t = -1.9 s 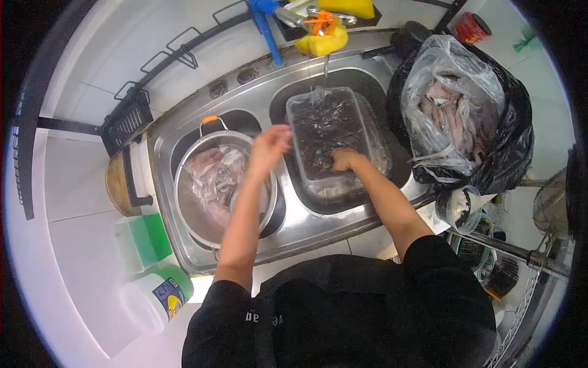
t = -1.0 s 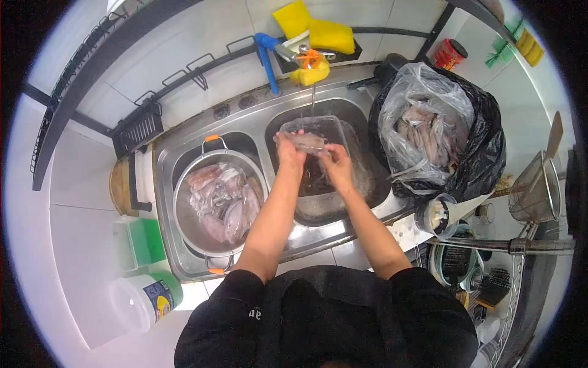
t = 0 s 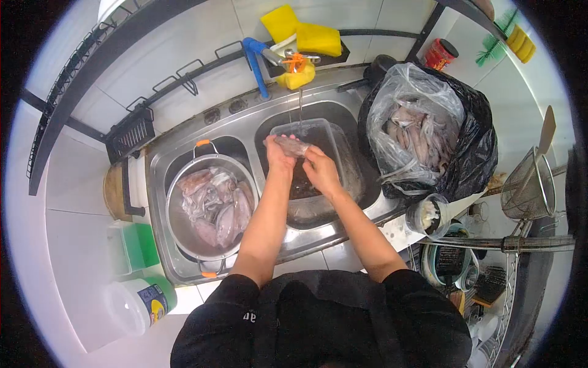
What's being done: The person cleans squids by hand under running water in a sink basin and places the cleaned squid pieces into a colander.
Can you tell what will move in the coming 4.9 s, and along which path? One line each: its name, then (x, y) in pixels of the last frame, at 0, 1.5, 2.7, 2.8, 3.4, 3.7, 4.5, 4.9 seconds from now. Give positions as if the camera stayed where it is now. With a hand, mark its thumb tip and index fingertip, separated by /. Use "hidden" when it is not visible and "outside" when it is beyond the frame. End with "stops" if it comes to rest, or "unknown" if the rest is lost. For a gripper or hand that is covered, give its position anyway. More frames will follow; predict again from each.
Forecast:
squid body tube: (291, 146) (285, 155) (277, 153) (277, 152) (268, 154) (272, 155) (277, 161) (280, 163)
left hand: (274, 134)/(280, 136) (264, 139)/(275, 142) (256, 144)/(272, 141) (257, 143)/(272, 139) (252, 145)/(265, 139) (255, 145)/(266, 141) (274, 149)/(278, 147) (274, 150)/(283, 146)
right hand: (308, 161)/(304, 148) (303, 179)/(294, 169) (293, 157)/(293, 155) (292, 156)/(292, 154) (284, 166)/(277, 165) (291, 161)/(289, 158) (284, 162)/(284, 159) (286, 167)/(284, 164)

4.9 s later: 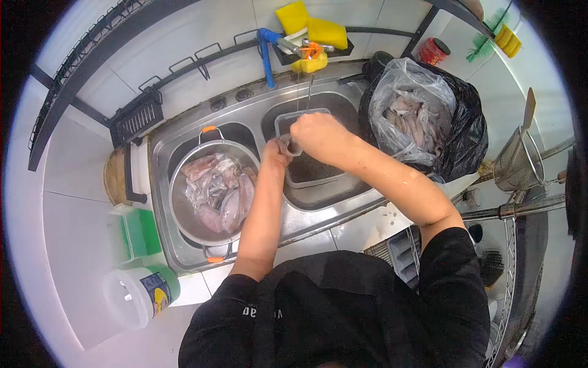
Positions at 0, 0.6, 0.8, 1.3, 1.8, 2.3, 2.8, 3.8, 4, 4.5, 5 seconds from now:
squid body tube: (288, 145) (288, 147) (285, 146) (280, 147) (260, 131) (252, 110) stops
squid head with tentacles: hidden hidden hidden (304, 114) (309, 115) (314, 108) (322, 112) (319, 138) (309, 136) (296, 117) (309, 122)
left hand: (282, 134)/(291, 130) (279, 139)/(287, 133) (275, 141)/(282, 134) (271, 142)/(279, 135) (241, 125)/(247, 119) (230, 112)/(223, 109) (260, 114)/(259, 105) (309, 136)/(322, 149) (311, 130)/(317, 135) (314, 126)/(303, 117) (327, 131)/(317, 125)
right hand: (306, 138)/(303, 136) (307, 130)/(308, 127) (308, 123)/(308, 119) (323, 105)/(322, 103) (329, 105)/(327, 103) (325, 103)/(328, 102) (332, 108)/(335, 105) (322, 137)/(320, 135) (326, 140)/(323, 138) (330, 143)/(329, 137) (329, 144)/(331, 139)

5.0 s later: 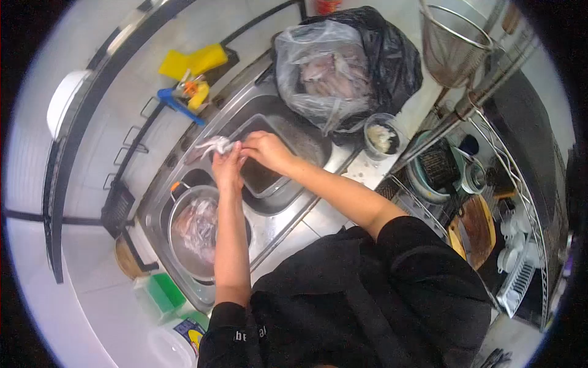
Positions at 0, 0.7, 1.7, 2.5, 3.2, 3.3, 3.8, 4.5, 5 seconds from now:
squid head with tentacles: (221, 145) (227, 146) (217, 141) (228, 141) (256, 160) (256, 159) (249, 146) (250, 155) (246, 154)
squid innards: hidden hidden (255, 154) (323, 130) hidden hidden hidden hidden hidden
left hand: (240, 143)/(232, 142) (245, 143)/(238, 142) (236, 137)/(233, 137) (242, 140)/(239, 140) (257, 163)/(257, 161) (254, 163)/(251, 157) (246, 147)/(249, 144) (249, 155)/(253, 150) (245, 154)/(246, 148)
right hand: (246, 153)/(246, 148) (250, 151)/(253, 147) (250, 147)/(250, 155) (324, 114)/(324, 123) (274, 145)/(278, 150) (258, 149)/(261, 151) (259, 139)/(254, 140) (257, 147)/(251, 145) (251, 148)/(248, 146)

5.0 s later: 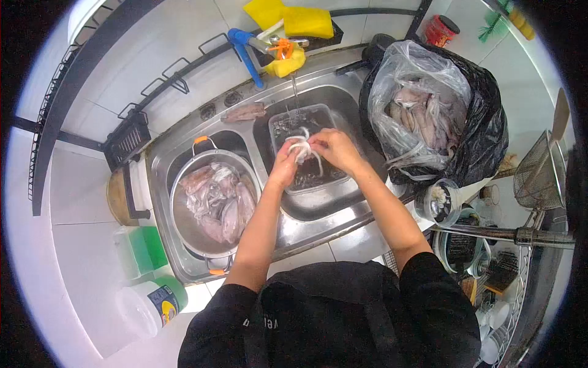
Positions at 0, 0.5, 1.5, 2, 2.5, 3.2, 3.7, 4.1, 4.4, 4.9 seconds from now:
squid head with tentacles: (303, 149) (298, 153) (301, 159) (305, 161) (308, 164) (302, 164) (305, 170) (302, 158) (307, 165) (311, 168)
left hand: (301, 148)/(304, 141) (298, 151)/(298, 142) (301, 159)/(307, 151) (303, 164)/(310, 153) (307, 166)/(313, 154) (307, 168)/(310, 160) (309, 170)/(313, 161) (301, 162)/(302, 151) (304, 164)/(308, 155) (304, 167)/(312, 155)
right hand: (314, 148)/(312, 143) (312, 154)/(311, 149) (315, 157)/(313, 151) (319, 161)/(316, 154) (321, 164)/(320, 158) (314, 168)/(313, 159) (315, 172)/(314, 162) (314, 172)/(316, 163) (316, 159)/(314, 166) (315, 162)/(313, 165)

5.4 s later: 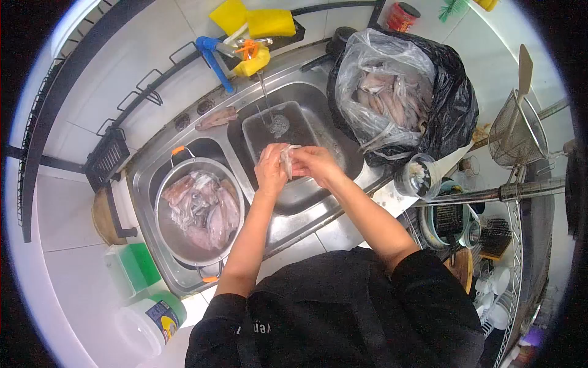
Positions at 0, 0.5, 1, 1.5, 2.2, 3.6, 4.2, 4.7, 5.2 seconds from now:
squid body tube: (217, 119) (217, 119) (217, 119) (217, 119) (217, 119) (217, 119) (215, 120) (222, 120) (249, 129)
squid head with tentacles: (287, 159) (287, 160) (285, 159) (285, 167) (290, 166) (284, 153) (199, 161) (186, 191) (178, 210)
left hand: (285, 158)/(287, 147) (285, 159)/(285, 149) (281, 156)/(288, 157) (284, 167)/(292, 165) (288, 167)/(295, 166) (277, 168)/(269, 164) (199, 163)/(196, 164) (181, 191)/(177, 182) (189, 199)/(186, 193)
right hand: (293, 152)/(291, 157) (294, 156)/(292, 160) (328, 155)/(326, 144) (296, 164)/(297, 161) (302, 161)/(299, 157) (290, 130)/(298, 123) (222, 127)/(222, 119) (226, 123)/(224, 118) (291, 147)/(297, 142)

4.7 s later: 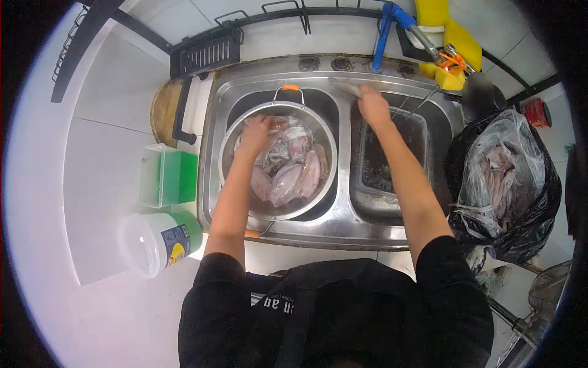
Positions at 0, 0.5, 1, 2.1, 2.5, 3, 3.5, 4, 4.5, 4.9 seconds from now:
squid body tube: (350, 88) (374, 115) (398, 146) (398, 154) (399, 153) (401, 164) (392, 157) (392, 155) (385, 162) (369, 148)
squid head with tentacles: (278, 133) (252, 143) stops
left hand: (273, 130)/(274, 119) (280, 146)/(281, 137) (382, 120)/(389, 126) (377, 134)/(387, 137) (387, 141)/(385, 141) (384, 147)/(389, 149) (384, 148)/(393, 150) (378, 141)/(384, 142) (378, 148)/(385, 150) (364, 136)/(373, 137)
right hand: (361, 97)/(360, 90) (391, 153)/(397, 152) (402, 157)/(407, 145) (400, 170)/(398, 156) (402, 164)/(402, 150) (392, 177)/(402, 159) (392, 178)/(396, 167) (396, 180)/(402, 169) (387, 188)/(396, 177) (420, 206)/(423, 198)

